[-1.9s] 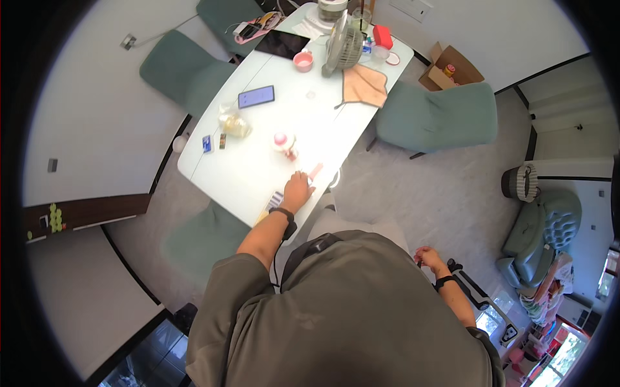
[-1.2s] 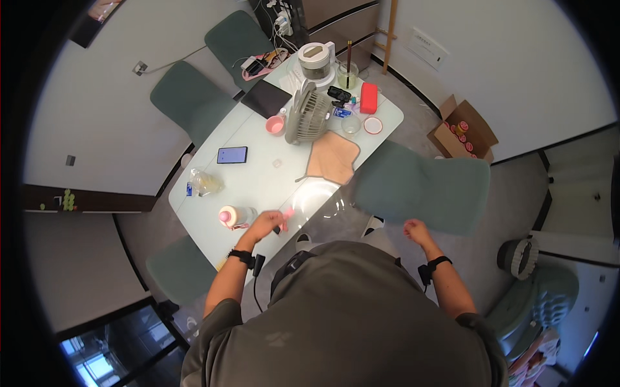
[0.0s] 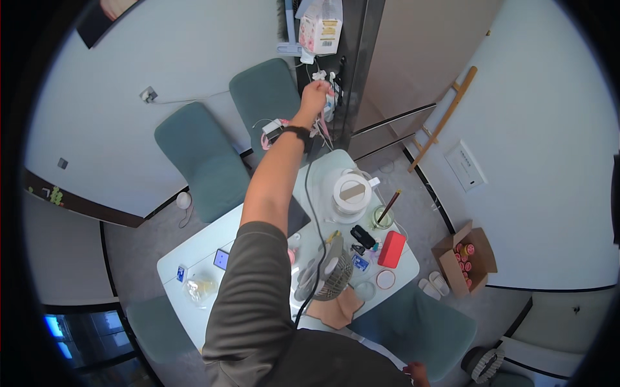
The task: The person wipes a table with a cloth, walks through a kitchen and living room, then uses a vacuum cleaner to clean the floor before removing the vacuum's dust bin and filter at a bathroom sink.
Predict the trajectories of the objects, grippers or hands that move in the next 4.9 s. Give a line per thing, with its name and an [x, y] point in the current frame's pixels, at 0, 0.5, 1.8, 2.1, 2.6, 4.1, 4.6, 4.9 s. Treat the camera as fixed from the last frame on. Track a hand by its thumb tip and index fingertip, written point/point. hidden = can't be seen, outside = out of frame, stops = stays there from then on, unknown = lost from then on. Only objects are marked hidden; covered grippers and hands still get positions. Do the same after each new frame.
small item with pink strap: [324, 114] [336, 89] hidden hidden hidden hidden hidden hidden
empty clear glass jar: [364, 290] [364, 290] [364, 290] [364, 290] [364, 290] [364, 289] [378, 285] [386, 276]
red and white jar lid: [386, 279] [386, 279] [386, 279] hidden hidden [383, 277] [398, 280] [413, 286]
left hand: [327, 84]/[331, 88] [336, 61]/[337, 58] [272, 302]/[270, 302] [296, 315]/[290, 310] [297, 322]/[294, 320] [361, 302]/[352, 281] [374, 296]/[372, 273] [383, 288]/[377, 263]
right hand: [410, 363]/[408, 363] [406, 374]/[404, 374] [383, 290]/[383, 286] [369, 266]/[370, 262] [356, 253]/[359, 248] [377, 286]/[392, 271] [392, 288]/[404, 275] [404, 293]/[419, 279]

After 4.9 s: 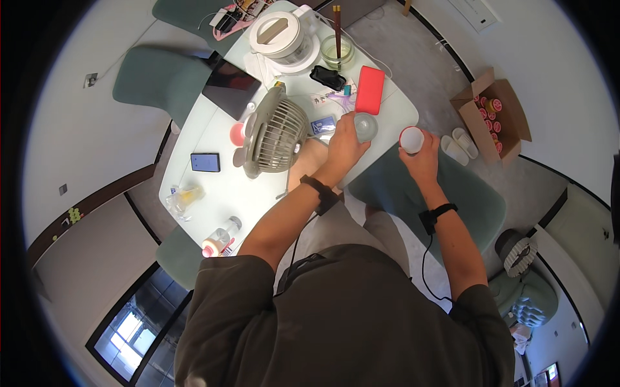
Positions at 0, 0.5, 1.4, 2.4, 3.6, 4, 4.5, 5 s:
empty clear glass jar: [363, 127] [360, 125] [360, 125] [307, 84] [296, 79] stops
red and white jar lid: [412, 140] [379, 151] [326, 176] [325, 180] [323, 180] [322, 184] [265, 229] [258, 232]
glass jar with chopsticks: [337, 51] [337, 51] [337, 51] [337, 51] [342, 50] [350, 113] [290, 211] [274, 215]
left hand: [369, 144]/[353, 112] [346, 148]/[333, 122] [321, 167]/[324, 158] [321, 171]/[323, 171] [318, 170]/[322, 170] [314, 178]/[319, 177] [265, 235]/[264, 235] [265, 234]/[260, 235]
right hand: [403, 150]/[421, 131] [377, 167]/[391, 137] [323, 189]/[322, 161] [320, 102]/[305, 74] [337, 65]/[354, 35] [352, 133]/[364, 92] [300, 222]/[285, 198] [282, 225]/[269, 202]

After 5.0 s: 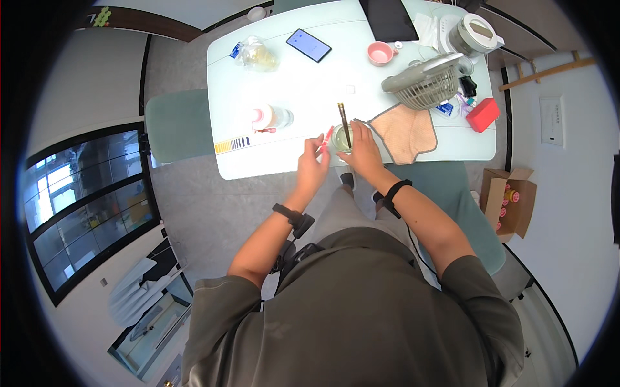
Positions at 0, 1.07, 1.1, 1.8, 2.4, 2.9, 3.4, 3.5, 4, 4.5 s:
red and white jar lid: [325, 139] [350, 146] [350, 146] [341, 146] [326, 141] stops
glass jar with chopsticks: [344, 138] [353, 140] [353, 141] [347, 141] [333, 137] stops
grey-green desk fan with rabbit ears: [424, 82] [424, 82] [424, 82] [424, 82] [424, 82] [416, 82] [435, 79] [447, 84] [467, 144] [465, 115]
peach cloth with grey trim: [405, 133] [405, 133] [405, 133] [393, 134] [386, 132] [392, 131] stops
left hand: [327, 147]/[320, 144] [357, 153]/[346, 127] [355, 153]/[345, 129] [346, 156]/[334, 119] [333, 153]/[320, 116] [328, 152]/[314, 114] stops
right hand: [341, 153]/[352, 123] [420, 131]/[422, 125] [428, 128]/[430, 123] [397, 155]/[393, 135] [394, 136]/[396, 131] [445, 72]/[435, 71] [477, 82]/[466, 76] [494, 90]/[483, 83] [497, 144]/[492, 139] [490, 116]/[487, 112]

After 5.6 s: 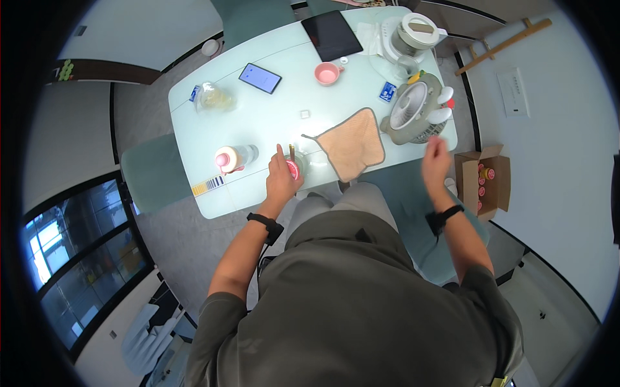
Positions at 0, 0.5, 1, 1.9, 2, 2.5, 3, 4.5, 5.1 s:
red and white jar lid: [292, 170] [280, 188] [258, 212] [226, 245] [221, 245] [207, 248] [215, 262] [213, 251] [215, 271]
glass jar with chopsticks: [296, 164] [283, 182] [263, 203] [231, 236] [226, 235] [210, 237] [218, 251] [217, 239] [218, 260]
peach cloth with grey trim: [352, 144] [352, 144] [346, 146] [292, 165] [276, 171] [325, 150] [273, 164] [270, 163] [260, 146]
left hand: [299, 177]/[277, 147] [291, 196]/[266, 164] [271, 218]/[241, 193] [240, 247]/[209, 230] [234, 247]/[203, 230] [219, 248]/[188, 234] [227, 261]/[196, 251] [226, 251]/[194, 239] [227, 268]/[198, 261]
right hand: [431, 142]/[429, 141] [309, 120]/[303, 112] [349, 124]/[348, 110] [283, 181]/[285, 156] [269, 190]/[269, 166] [322, 149]/[337, 133] [268, 166]/[279, 143] [286, 172]/[286, 152] [255, 148]/[261, 125]

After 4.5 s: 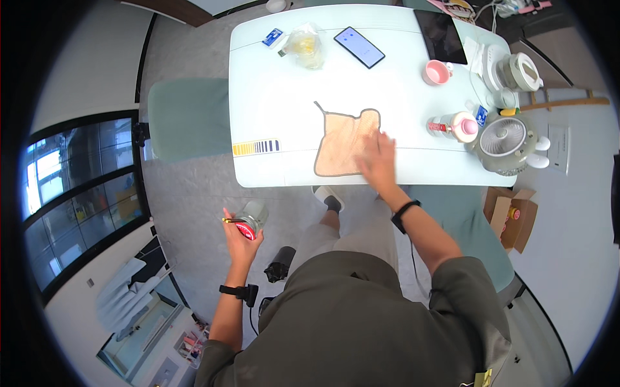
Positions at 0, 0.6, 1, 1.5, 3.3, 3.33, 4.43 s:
red and white jar lid: [245, 229] [238, 251] [246, 261] [239, 251] [193, 228] [194, 228] [126, 226]
glass jar with chopsticks: [253, 216] [243, 238] [251, 249] [245, 240] [199, 219] [199, 219] [126, 221]
peach cloth with grey trim: [347, 143] [341, 120] [279, 105] [398, 152] [336, 114] [337, 113] [194, 59]
left hand: [260, 232]/[224, 209] [252, 250]/[217, 235] [259, 261]/[226, 247] [253, 252]/[221, 236] [205, 231]/[177, 214] [203, 231]/[177, 214] [131, 225]/[116, 221]
right hand: [359, 159]/[368, 136] [325, 120]/[341, 97] [262, 111]/[267, 87] [385, 144]/[406, 130] [325, 108]/[339, 92] [318, 107]/[333, 93] [189, 41]/[200, 34]

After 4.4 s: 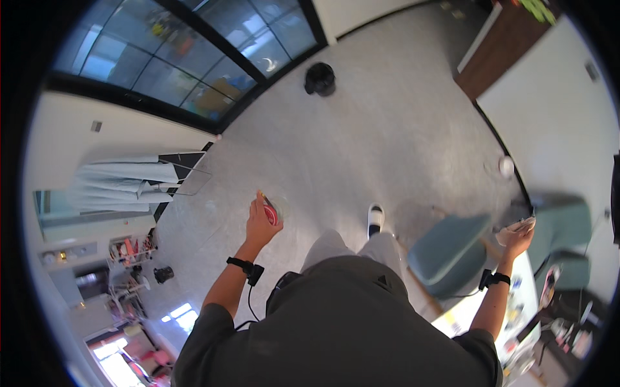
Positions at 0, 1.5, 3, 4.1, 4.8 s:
red and white jar lid: [270, 214] [187, 144] hidden hidden hidden
glass jar with chopsticks: [275, 208] [190, 140] [208, 84] hidden hidden
peach cloth with grey trim: [512, 233] [208, 6] hidden [329, 3] outside
black-framed sliding glass door: [160, 63] [171, 23] [184, 4] [169, 63] hidden
left hand: [279, 220]/[256, 188] [199, 143]/[173, 146] [211, 86]/[201, 79] [255, 34]/[240, 38] [245, 14]/[231, 20]
right hand: [527, 226]/[529, 223] outside outside [319, 4]/[322, 4] outside

